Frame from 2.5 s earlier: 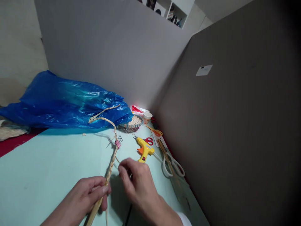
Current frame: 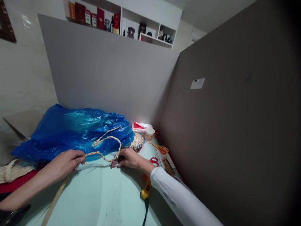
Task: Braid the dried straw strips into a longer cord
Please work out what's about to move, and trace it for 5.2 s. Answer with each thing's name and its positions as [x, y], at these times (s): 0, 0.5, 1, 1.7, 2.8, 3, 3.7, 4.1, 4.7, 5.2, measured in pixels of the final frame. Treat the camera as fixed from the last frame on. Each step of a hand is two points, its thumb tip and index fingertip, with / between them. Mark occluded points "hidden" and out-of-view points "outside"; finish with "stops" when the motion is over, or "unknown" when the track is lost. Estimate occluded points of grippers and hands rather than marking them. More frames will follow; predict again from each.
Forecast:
braided straw cord: [113, 159] [131, 143] [128, 141] [127, 141] [130, 140] [129, 139] [126, 141] [125, 140] [125, 138] [126, 137]
pink binder clip: [115, 164] [113, 162] [113, 161] [115, 163] [113, 162] [113, 161] [113, 162] [113, 162] [115, 157] [116, 153]
left hand: [83, 158]/[80, 166] [111, 160]/[107, 158] [108, 167]/[106, 163] [111, 171]/[108, 169] [108, 166]/[105, 169] [108, 169]/[105, 169] [95, 167]/[102, 173] [98, 166]/[105, 169] [111, 163]/[107, 171] [114, 158]/[107, 168]
right hand: [117, 168]/[116, 163] [116, 167]/[116, 164] [116, 166]/[116, 163] [117, 167]/[115, 165] [118, 164]/[117, 165] [118, 164]/[116, 165] [117, 164]/[115, 164] [117, 166]/[115, 163] [115, 165]/[115, 159] [115, 163]/[118, 153]

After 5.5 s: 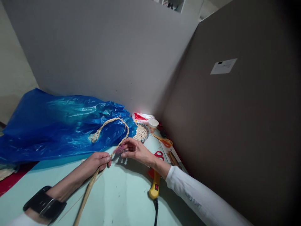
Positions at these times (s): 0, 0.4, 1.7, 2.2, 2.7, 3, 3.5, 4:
braided straw cord: [128, 131] [128, 130] [134, 132] [136, 133] [132, 133] [132, 132] [130, 131] [126, 137]
pink binder clip: [120, 149] [128, 139] [122, 155] [122, 156] [121, 156] [121, 155] [115, 151] [113, 163]
left hand: [115, 156]/[108, 166] [116, 155]/[109, 165] [119, 157]/[122, 159] [119, 157]/[123, 156] [120, 158]/[120, 166] [119, 158]/[118, 164] [114, 154]/[113, 158] [109, 168]/[104, 175]
right hand: [118, 159]/[122, 147] [127, 147]/[129, 144] [121, 156]/[131, 159] [123, 157]/[131, 160] [120, 157]/[125, 156] [121, 158]/[127, 155] [130, 151]/[129, 154] [128, 162]/[127, 163]

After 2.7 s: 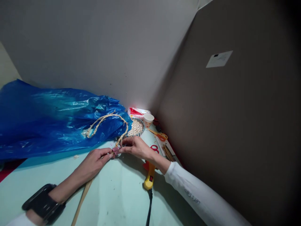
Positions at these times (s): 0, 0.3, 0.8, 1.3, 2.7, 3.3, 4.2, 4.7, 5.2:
braided straw cord: [127, 127] [127, 127] [125, 126] [121, 131] [120, 137] [117, 140] stops
pink binder clip: [116, 150] [116, 150] [110, 146] [108, 158] [116, 161] [118, 166] stops
dried straw strip: [168, 154] [168, 154] [168, 154] [168, 154] [168, 154] [168, 154] [168, 154] [168, 154] [177, 155]
left hand: [115, 153]/[115, 160] [114, 152]/[112, 158] [108, 149]/[107, 153] [104, 163]/[99, 170] [115, 170]/[111, 179] [122, 182]/[118, 183] [121, 188]/[115, 189] unknown
right hand: [114, 152]/[120, 150] [116, 153]/[122, 150] [125, 145]/[124, 148] [123, 156]/[122, 158] [124, 155]/[125, 159] [125, 181]/[118, 175] [121, 183]/[115, 187] [118, 194]/[118, 187] [172, 155]/[167, 155]

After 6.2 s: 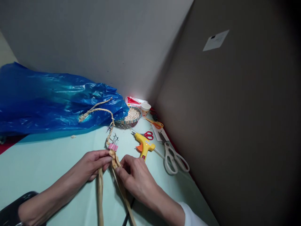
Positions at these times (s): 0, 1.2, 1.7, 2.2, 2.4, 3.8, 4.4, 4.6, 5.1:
dried straw strip: [123, 188] [118, 195] [109, 194] [108, 200] [108, 202] [107, 205] [122, 204] [132, 205] [136, 201]
left hand: [118, 158]/[113, 161] [119, 163]/[109, 167] [115, 161]/[111, 165] [114, 162]/[111, 166] [114, 165]/[111, 166] [117, 159]/[104, 168] [117, 160]/[107, 170] [114, 158]/[108, 171] [112, 157]/[108, 150]
right hand: [118, 170]/[121, 174] [117, 161]/[116, 165] [115, 162]/[115, 166] [115, 164]/[113, 167] [115, 164]/[114, 166] [166, 137]/[158, 131] [112, 160]/[111, 158] [111, 162]/[109, 158] [126, 157]/[122, 152]

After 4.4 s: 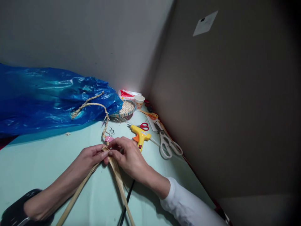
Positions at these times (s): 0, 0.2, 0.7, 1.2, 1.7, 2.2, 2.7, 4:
dried straw strip: [119, 184] [127, 186] [132, 184] [121, 188] [117, 186] [126, 189] [123, 202] [119, 187]
left hand: [114, 150]/[105, 161] [112, 150]/[107, 162] [109, 149]/[105, 143] [110, 149]/[107, 156] [112, 153]/[107, 157] [113, 153]/[108, 158] [111, 153]/[102, 162] [106, 153]/[106, 157]
right hand: [110, 152]/[108, 150] [109, 153]/[107, 150] [123, 147]/[119, 144] [111, 157]/[110, 163] [106, 159]/[106, 165] [111, 160]/[107, 165] [111, 162]/[106, 163] [111, 157]/[111, 160]

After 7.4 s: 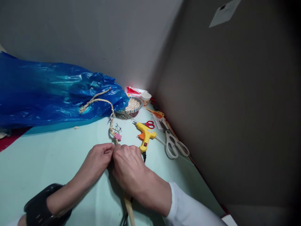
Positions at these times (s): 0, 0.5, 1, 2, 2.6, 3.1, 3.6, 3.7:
dried straw strip: [128, 206] [115, 202] [107, 185] [106, 184] [113, 157] [107, 181] [90, 196] [88, 200]
left hand: [117, 153]/[112, 159] [120, 152]/[118, 156] [120, 153]/[115, 152] [114, 151]/[107, 163] [110, 168]/[116, 163] [116, 150]/[112, 153] [127, 150]/[118, 152] [127, 148]/[118, 154]
right hand: [118, 158]/[116, 159] [115, 165]/[112, 166] [115, 153]/[117, 154] [117, 152]/[117, 155] [116, 151]/[112, 155] [121, 148]/[121, 153] [123, 151]/[121, 152] [124, 154]/[122, 154]

